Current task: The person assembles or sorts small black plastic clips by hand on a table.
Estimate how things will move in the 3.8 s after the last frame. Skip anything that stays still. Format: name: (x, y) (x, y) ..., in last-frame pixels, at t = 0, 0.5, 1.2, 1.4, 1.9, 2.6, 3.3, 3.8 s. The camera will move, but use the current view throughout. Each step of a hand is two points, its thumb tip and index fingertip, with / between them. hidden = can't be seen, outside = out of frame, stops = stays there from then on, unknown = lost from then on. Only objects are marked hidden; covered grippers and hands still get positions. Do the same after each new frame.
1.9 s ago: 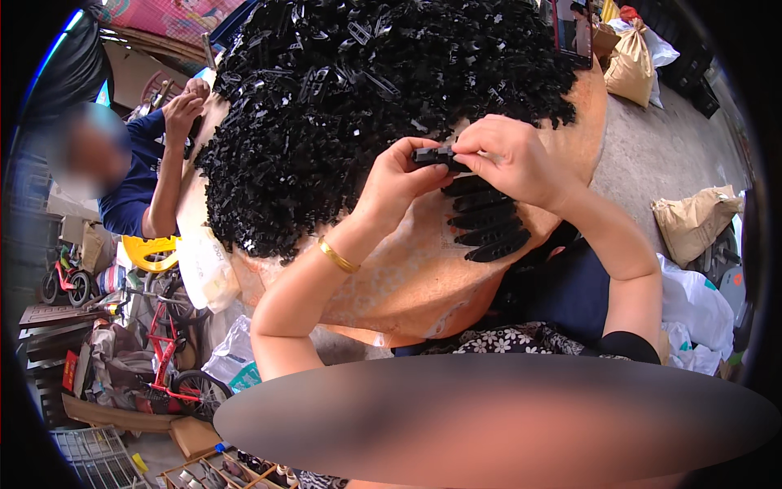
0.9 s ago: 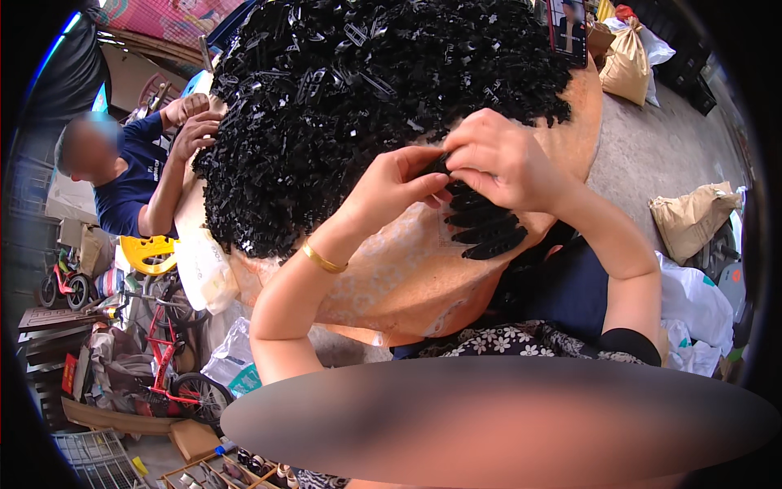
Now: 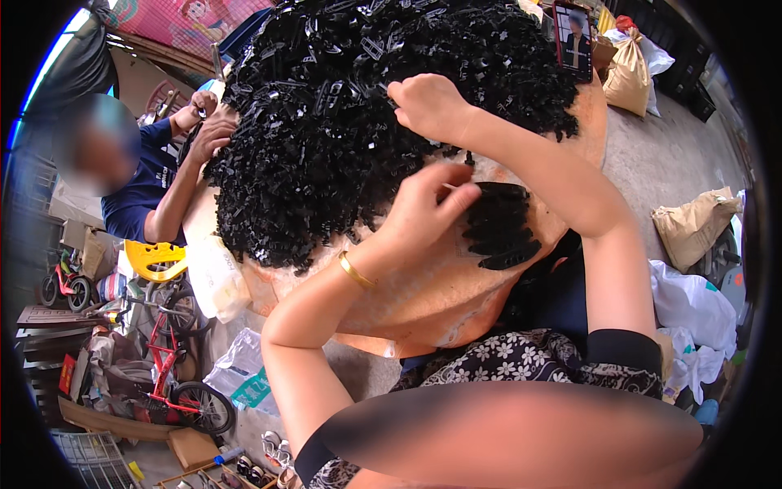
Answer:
black plastic clip: (455, 200) (451, 224) stops
black plastic clip: hidden (426, 143) (453, 168) (456, 172) (451, 165) (458, 200) (475, 215) (475, 215)
left hand: (471, 190)/(466, 170) (423, 146)/(424, 128) (452, 179)/(448, 157) (456, 181)/(452, 159) (449, 166)/(442, 148) (462, 200)/(453, 176) (458, 190)/(455, 165) (406, 129)/(407, 123)
right hand: (396, 113)/(401, 98) (456, 146)/(451, 140) (468, 158)/(468, 147) (466, 169)/(466, 160) (466, 174)/(460, 157) (436, 127)/(429, 113) (405, 105)/(404, 104) (435, 134)/(413, 120)

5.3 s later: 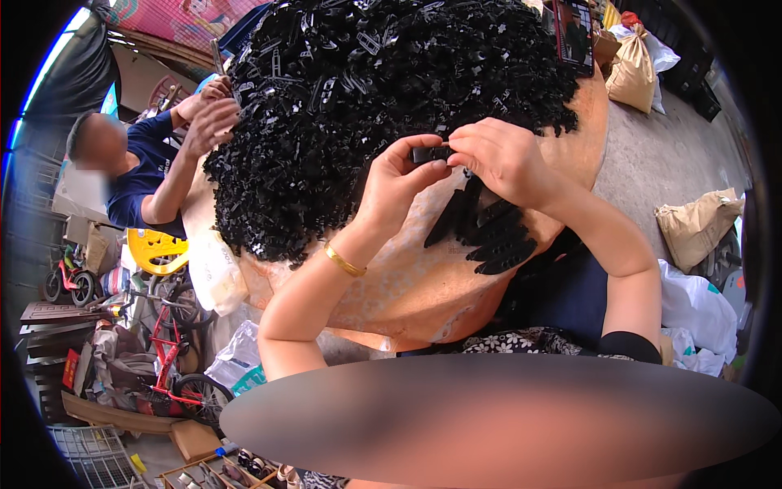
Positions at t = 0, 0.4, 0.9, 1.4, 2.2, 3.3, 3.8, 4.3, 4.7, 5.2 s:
black plastic clip: (435, 154) (442, 162) (459, 185) (465, 206) stops
black plastic clip: hidden hidden hidden hidden (451, 171) (449, 160) (463, 185) stops
left hand: (439, 161)/(436, 139) (443, 169)/(434, 142) (450, 171)/(448, 154) (358, 85)/(367, 74) (450, 181)/(444, 165) (445, 168)/(440, 146) (462, 190)/(459, 178) (441, 162)/(429, 129) (427, 153)/(428, 120) (433, 155)/(426, 136)
right hand: (455, 159)/(458, 142) (458, 176)/(449, 154) (476, 185)/(468, 170) (462, 154)/(458, 143) (476, 144)/(472, 133) (462, 168)/(455, 149) (443, 108)/(438, 93) (424, 79)/(414, 75) (453, 152)/(435, 130) (471, 145)/(462, 131)

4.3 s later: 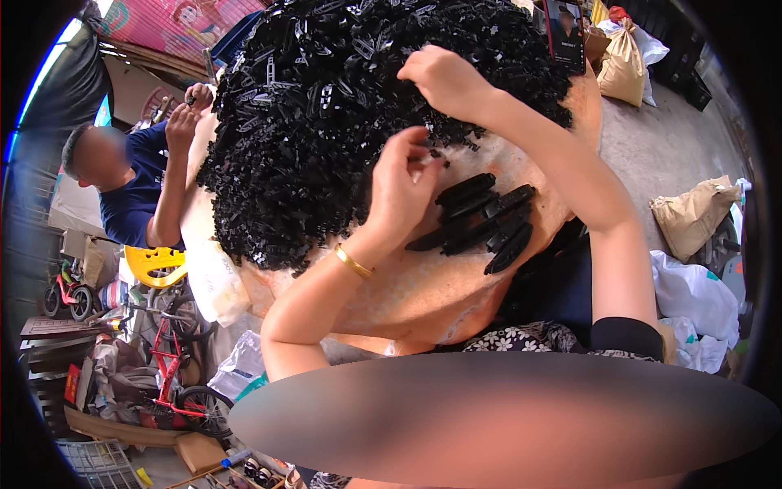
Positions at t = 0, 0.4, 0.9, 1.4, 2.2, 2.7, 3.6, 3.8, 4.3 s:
black plastic clip: hidden (436, 142) (429, 154) (432, 159) (434, 182) (442, 169) (449, 169) (450, 157) hidden
left hand: (438, 165)/(426, 133) (424, 156)/(424, 124) (431, 158)/(423, 139) (441, 166)/(433, 145) (429, 153)/(450, 162) (427, 149)/(453, 151) (448, 179)/(444, 145) stops
right hand: (418, 83)/(408, 79) (450, 154)/(432, 133) (467, 147)/(458, 133) (455, 162)/(453, 149) (476, 170)/(457, 167) (465, 163)/(459, 150) (465, 177)/(458, 156) (466, 159)/(455, 140) (468, 145)/(462, 135)

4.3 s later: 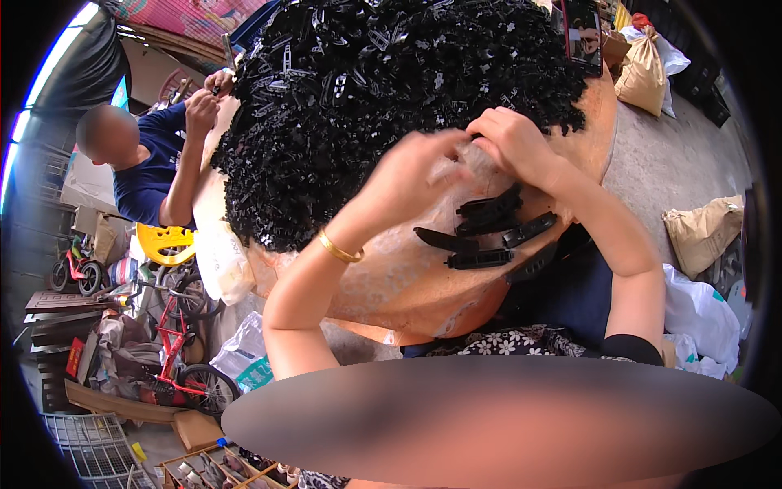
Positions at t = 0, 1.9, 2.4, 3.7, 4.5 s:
black plastic clip: hidden (448, 163) (440, 183) (463, 199) (463, 199)
left hand: (460, 170)/(458, 135) (449, 163)/(450, 148) (444, 160)/(456, 175) (346, 85)/(335, 73) (441, 159)/(443, 138)
right hand: (480, 141)/(474, 130) (478, 162)/(471, 158) (477, 188)/(465, 177) (460, 157)/(456, 145) (469, 156)/(466, 149)

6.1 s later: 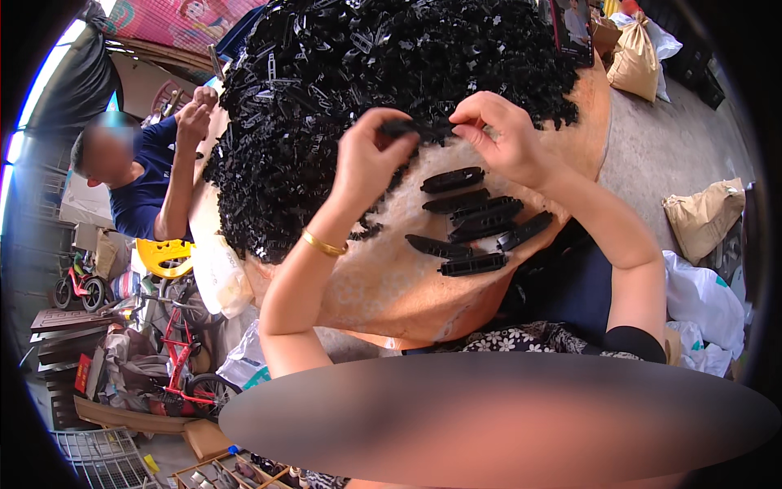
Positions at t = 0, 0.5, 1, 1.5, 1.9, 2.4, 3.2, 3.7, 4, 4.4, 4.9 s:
black plastic clip: (413, 130) (432, 150) (426, 155) (426, 160) (445, 154) hidden hidden hidden hidden hidden hidden
black plastic clip: hidden hidden hidden hidden hidden hidden (398, 114) (432, 147) (431, 140) (424, 171) (438, 157)
left hand: (410, 135)/(402, 119) (438, 157)/(437, 138) (417, 133)/(435, 140) (435, 165)/(438, 151) (444, 170)/(444, 147) (429, 136)/(418, 123) (386, 122)/(380, 91) (436, 153)/(425, 118) (417, 129)/(415, 107) (428, 134)/(438, 133) (441, 167)/(445, 145)
right hand: (457, 133)/(459, 123) (456, 151)/(456, 144) (461, 153)/(453, 149) (456, 162)/(446, 151) (461, 141)/(449, 131) (460, 143)/(452, 127) (461, 134)/(453, 126) (459, 136)/(452, 128) (460, 134)/(452, 125) (459, 158)/(447, 156) (457, 159)/(445, 139)

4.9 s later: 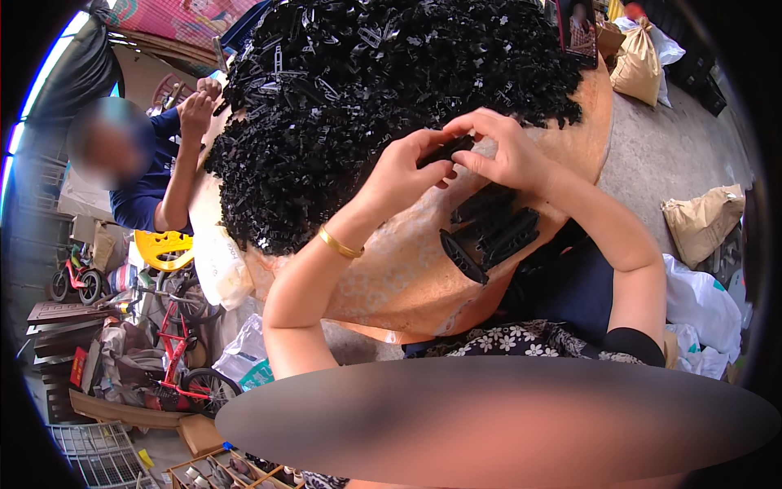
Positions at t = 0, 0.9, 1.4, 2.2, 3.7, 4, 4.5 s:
black plastic clip: (463, 257) (463, 257) (463, 257) (463, 257) (463, 257) (475, 280) (470, 277)
black plastic clip: (446, 150) (470, 175) (470, 175) (470, 175) (470, 175) hidden hidden
black plastic clip: hidden hidden (380, 91) (450, 140) (480, 178) hidden hidden
left hand: (447, 162)/(450, 141) (383, 91)/(394, 84) (374, 92)/(369, 82) (444, 142)/(443, 127) (468, 189)/(474, 166) (488, 202)/(490, 184) (412, 101)/(398, 84)
right hand: (462, 154)/(451, 134) (464, 154)/(460, 142) (456, 146)/(457, 135) (474, 134)/(468, 127) (466, 140)/(455, 132) (448, 163)/(438, 154) (456, 156)/(453, 149)

